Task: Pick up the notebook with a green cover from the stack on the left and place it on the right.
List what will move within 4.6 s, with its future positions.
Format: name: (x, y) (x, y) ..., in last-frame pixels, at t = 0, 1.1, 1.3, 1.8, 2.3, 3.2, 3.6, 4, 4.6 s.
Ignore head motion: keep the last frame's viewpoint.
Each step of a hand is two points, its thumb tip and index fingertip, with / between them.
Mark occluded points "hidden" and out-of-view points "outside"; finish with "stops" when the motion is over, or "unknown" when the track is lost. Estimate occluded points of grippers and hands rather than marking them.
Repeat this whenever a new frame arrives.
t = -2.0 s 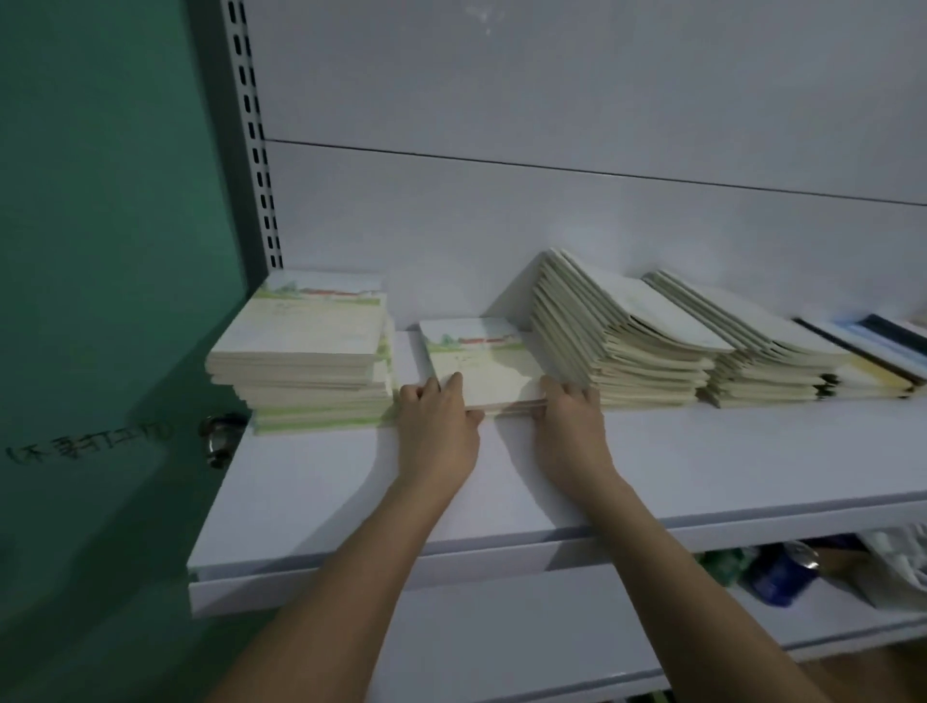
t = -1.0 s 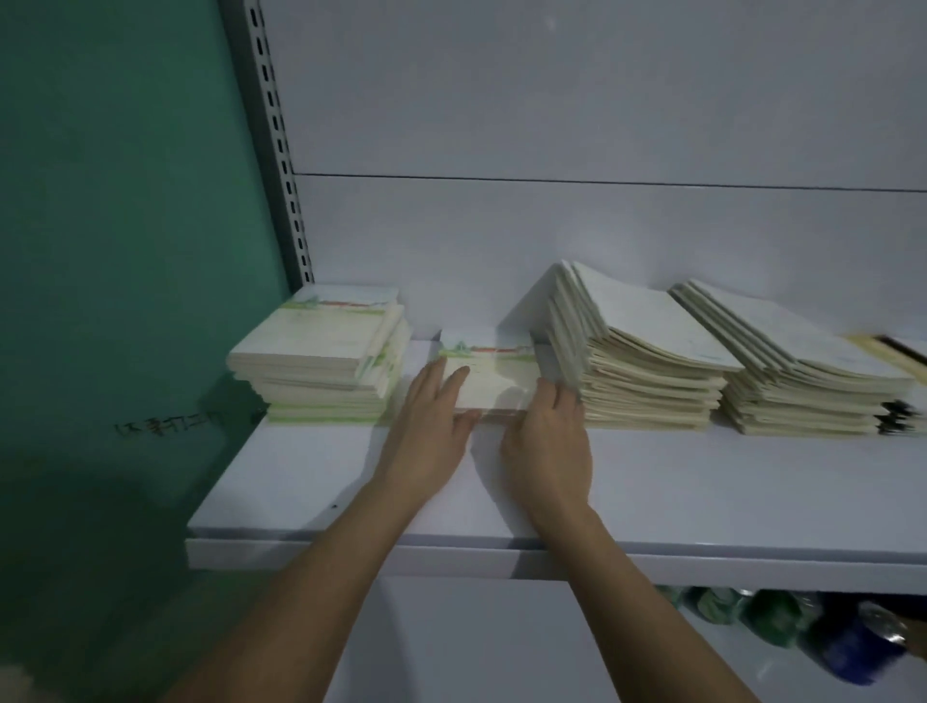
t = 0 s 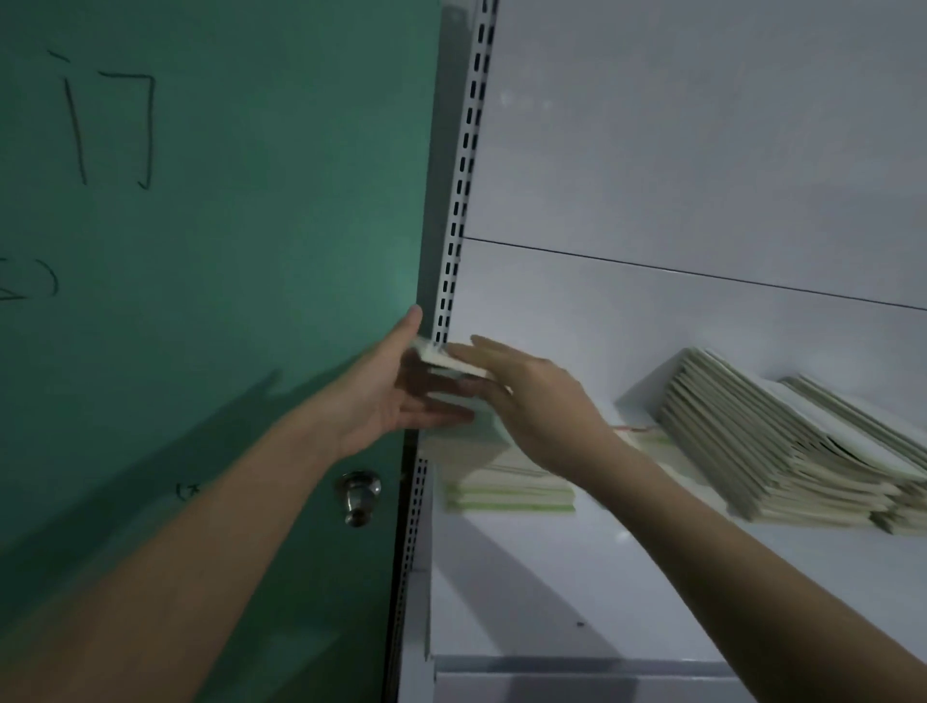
cream notebook with red roof picture: (456, 362) (381, 400) hidden hidden hidden hidden hidden hidden hidden
white notebook with teal band: hidden (486, 359) (407, 403) (317, 403) (339, 415) hidden hidden hidden hidden
white notebook with teal band: hidden hidden (505, 395) (481, 407) (402, 385) (698, 475) (661, 443) (648, 450) (647, 445)
left hand: (426, 314)/(460, 369) (361, 389)/(371, 386) (400, 373)/(423, 405) (307, 417)/(310, 387) (371, 352)/(395, 382) (699, 492)/(684, 467) (691, 497)/(648, 434) (672, 508)/(621, 433) (653, 500)/(625, 450)
right hand: (463, 373)/(444, 339) (527, 338)/(528, 388) (404, 431)/(404, 430) (448, 446)/(458, 392) (390, 451)/(381, 388) (760, 500)/(740, 488) (709, 454)/(698, 455) (691, 472)/(693, 456) (689, 464)/(679, 448)

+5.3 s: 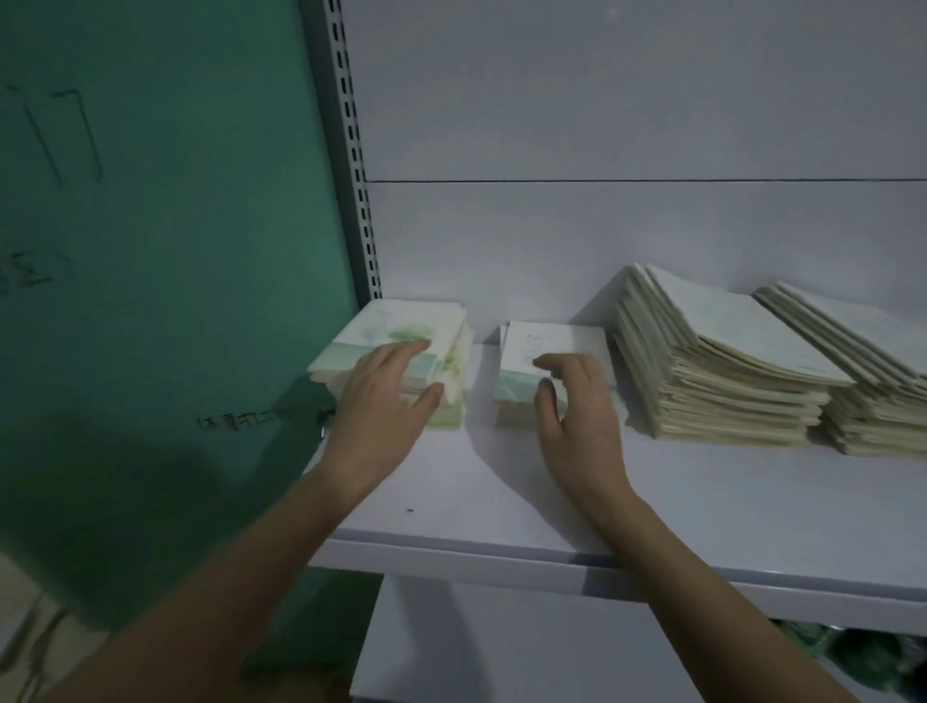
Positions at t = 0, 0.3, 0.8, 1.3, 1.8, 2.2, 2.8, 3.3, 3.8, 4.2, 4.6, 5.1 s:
white notebook with teal band: (395, 339) (395, 339) (387, 338) (294, 332) (263, 347) (253, 388) hidden hidden hidden hidden hidden hidden
white notebook with teal band: hidden hidden hidden (338, 320) (357, 300) (228, 335) (242, 334) (272, 373) hidden hidden hidden hidden
notebook with green field stripe: hidden hidden hidden hidden (309, 345) (309, 345) (342, 344) (255, 313) (445, 362) (529, 343) (541, 351) (548, 350)
left hand: (438, 382)/(428, 339) (319, 353)/(298, 332) (312, 317)/(330, 337) (261, 334)/(278, 327) (220, 349)/(239, 333) (215, 315)/(266, 337) (223, 338)/(238, 329) (258, 308)/(305, 335) (424, 358)/(433, 355) (527, 334)/(484, 310) (549, 358)/(504, 321) (556, 366)/(519, 335)
right hand: (547, 382)/(538, 364) (361, 350)/(381, 317) (357, 364)/(371, 336) (294, 333)/(330, 311) (374, 296)/(378, 309) (232, 380)/(232, 343) (309, 383)/(376, 343) (266, 335)/(299, 318) (498, 385)/(503, 365) (589, 337)/(579, 360) (586, 365)/(595, 367) (603, 370)/(589, 372)

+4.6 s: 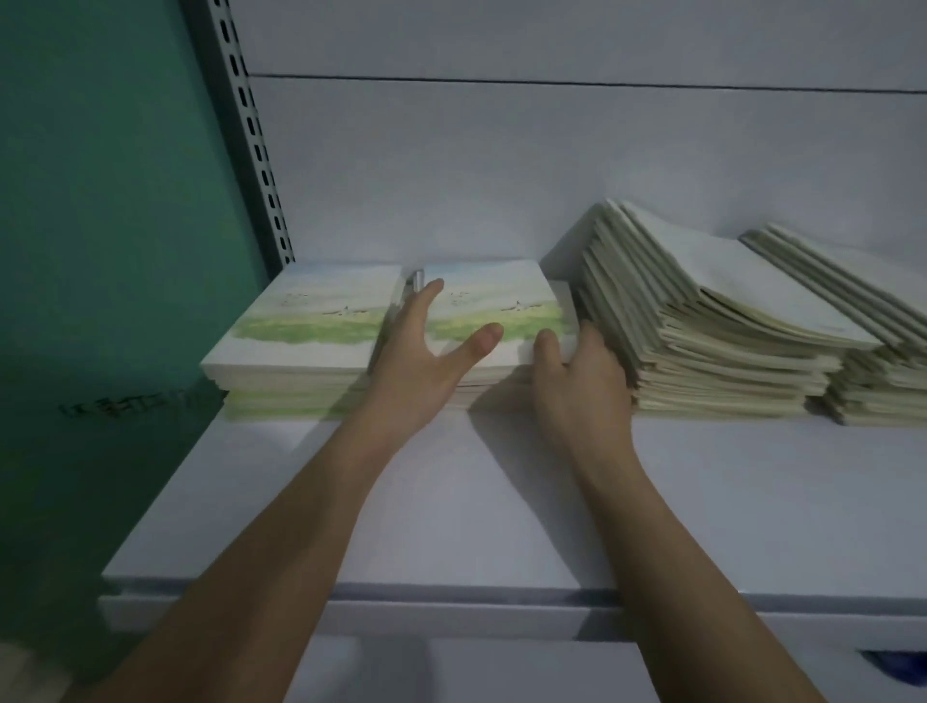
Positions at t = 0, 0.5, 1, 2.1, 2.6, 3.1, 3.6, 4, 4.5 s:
notebook with green field stripe: (492, 312) (502, 310) (511, 308) stops
notebook with green field stripe: (309, 316) (309, 316) (309, 316) (309, 316) (311, 307) (229, 329) (174, 337) hidden hidden
notebook with green field stripe: hidden hidden hidden hidden hidden (221, 316) (209, 287) (43, 387) (58, 355)
notebook with green field stripe: hidden hidden hidden hidden hidden hidden (63, 361) (63, 361) (188, 319)
left hand: (503, 321)/(445, 273) (511, 332)/(464, 291) (504, 344)/(450, 289) (159, 352)/(154, 334) (129, 308)/(194, 345) (102, 326)/(124, 290) (43, 330)/(66, 305) (41, 369)/(89, 365) (4, 348)/(35, 347)
right hand: (549, 329)/(560, 330) (571, 335)/(553, 337) (545, 334)/(548, 325) (227, 381)/(265, 314) (234, 352)/(232, 314) (183, 331)/(245, 293) (212, 284)/(243, 308) outside/(25, 356) (209, 305)/(240, 308)

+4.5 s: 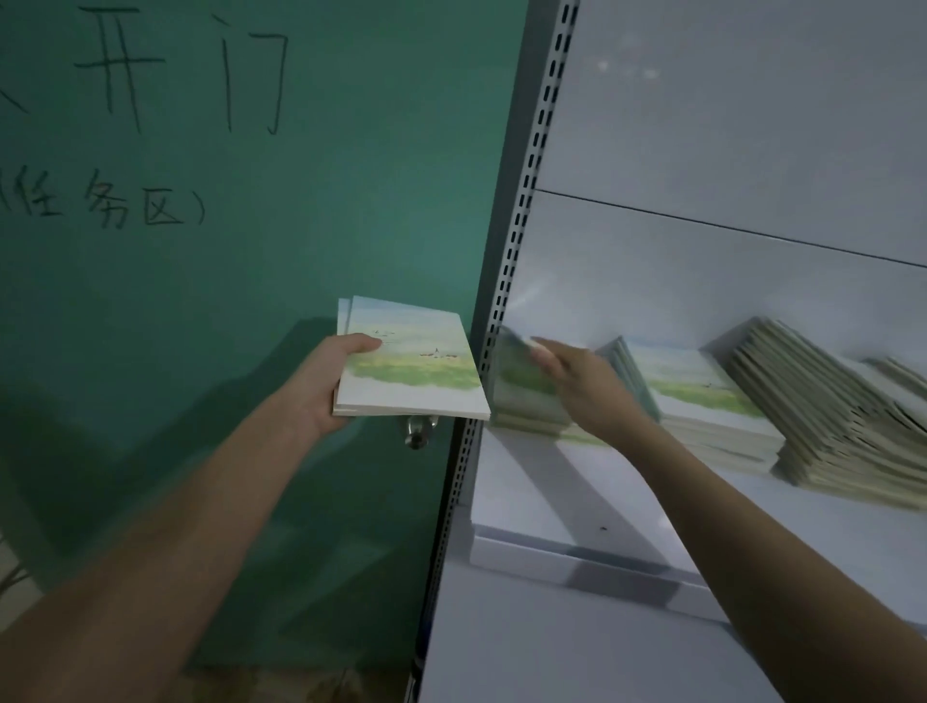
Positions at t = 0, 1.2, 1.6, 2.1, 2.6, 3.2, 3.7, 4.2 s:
notebook with green field stripe: (529, 355) (700, 355) (693, 366) (706, 376) stops
notebook with green field stripe: hidden (571, 373) (571, 373) (571, 373) (549, 377) (442, 357) (433, 377) (399, 341)
green meadow cover notebook: hidden hidden hidden hidden hidden (532, 368) (514, 350) (450, 374)
left hand: (383, 350)/(392, 352) (678, 364)/(664, 354) (698, 368)/(650, 344) (567, 333)/(556, 316) (476, 360)/(484, 370) (424, 352)/(429, 325) (422, 347)/(427, 345) (432, 377)/(432, 354)
right hand: (532, 347)/(524, 350) (761, 371)/(746, 380) (729, 384)/(730, 403) (618, 349)/(603, 352) (516, 410)/(529, 386) (518, 390)/(537, 357) (531, 350)/(526, 351) (442, 409)/(432, 388)

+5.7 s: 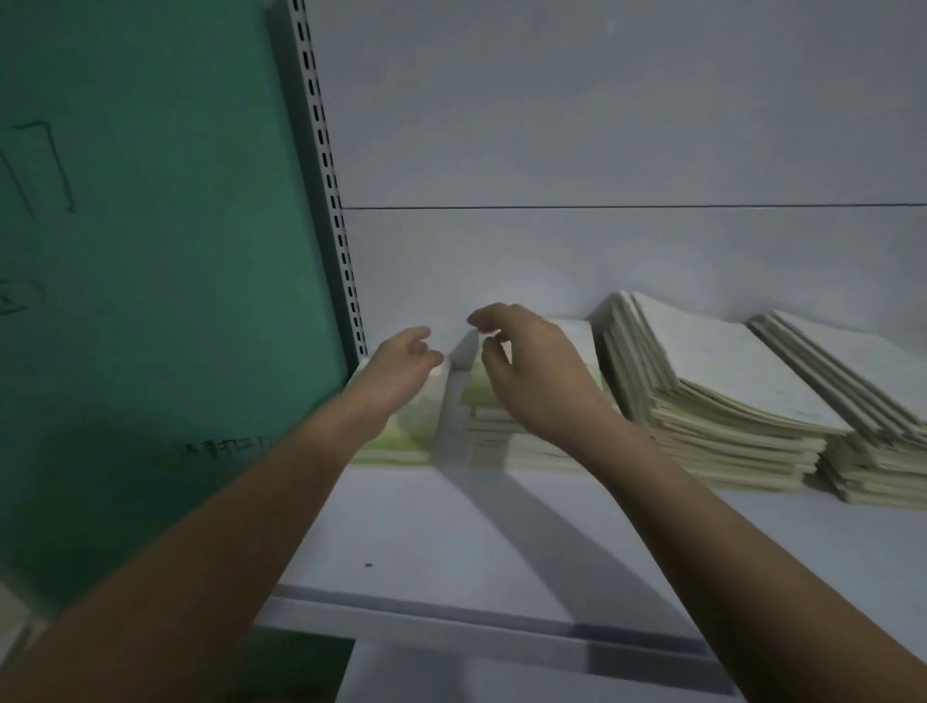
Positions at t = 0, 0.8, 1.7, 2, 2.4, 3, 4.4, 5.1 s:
green meadow cover notebook: (410, 410) (389, 405) (288, 420) (306, 427) hidden hidden hidden hidden
green meadow cover notebook: hidden hidden (341, 399) (298, 358) (250, 433) (227, 434) hidden hidden
green meadow cover notebook: hidden hidden hidden (234, 418) (234, 418) (308, 388) (463, 333) (518, 352)
left hand: (442, 354)/(431, 328) (272, 411)/(294, 412) (226, 409)/(251, 395) (241, 388)/(272, 403) (256, 428)/(280, 425) (210, 422)/(231, 417) (455, 340)/(457, 327) (528, 388)/(507, 331)
right hand: (492, 340)/(471, 318) (292, 448)/(327, 402) (331, 422)/(352, 416) (315, 353)/(311, 367) (245, 441)/(253, 422) (362, 388)/(359, 397) (529, 337)/(531, 341) (562, 351)/(567, 361)

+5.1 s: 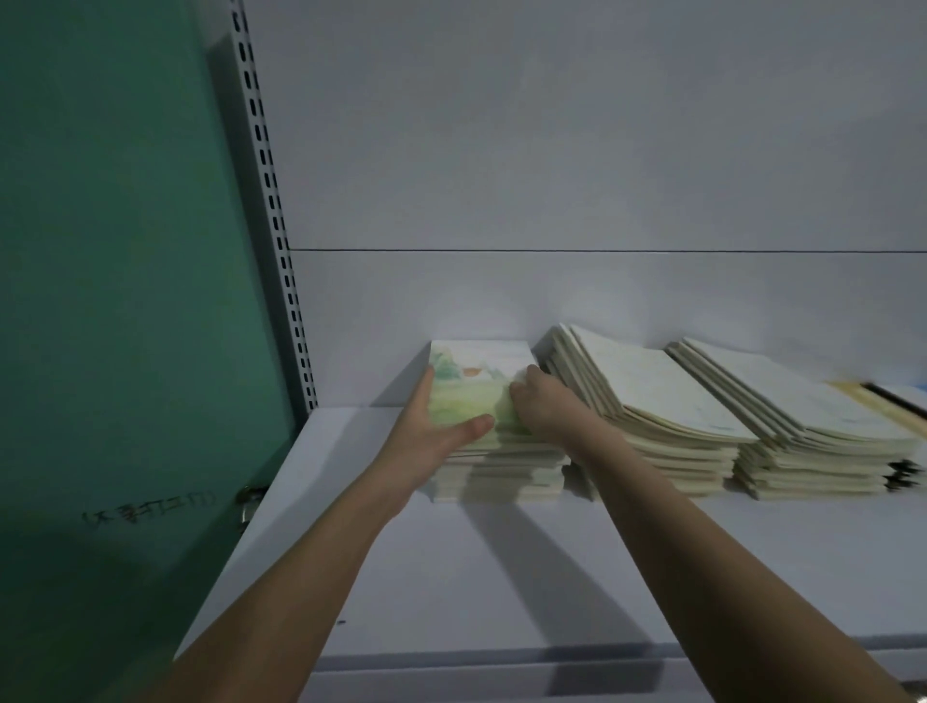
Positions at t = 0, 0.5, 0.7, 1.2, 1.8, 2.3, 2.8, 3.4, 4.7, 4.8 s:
green meadow cover notebook: (482, 388) (486, 393) (487, 394) (498, 391) (499, 387) (499, 389) (499, 388) (507, 389) (499, 385) (498, 384)
left hand: (491, 421)/(469, 368) (481, 456)/(437, 386) (464, 446)/(428, 391) (464, 442)/(434, 388) (458, 462)/(454, 414) (459, 460)/(451, 417) (460, 490)/(457, 427) (459, 488)/(444, 423) (461, 490)/(438, 419) (464, 494)/(424, 419)
right hand: (516, 383)/(520, 392) (546, 431)/(563, 403) (541, 459)/(555, 412) (557, 450)/(540, 418) (546, 464)/(535, 438) (562, 457)/(540, 444) (548, 480)/(543, 486) (559, 478)/(556, 488) (561, 496)/(549, 469) (562, 503)/(541, 476)

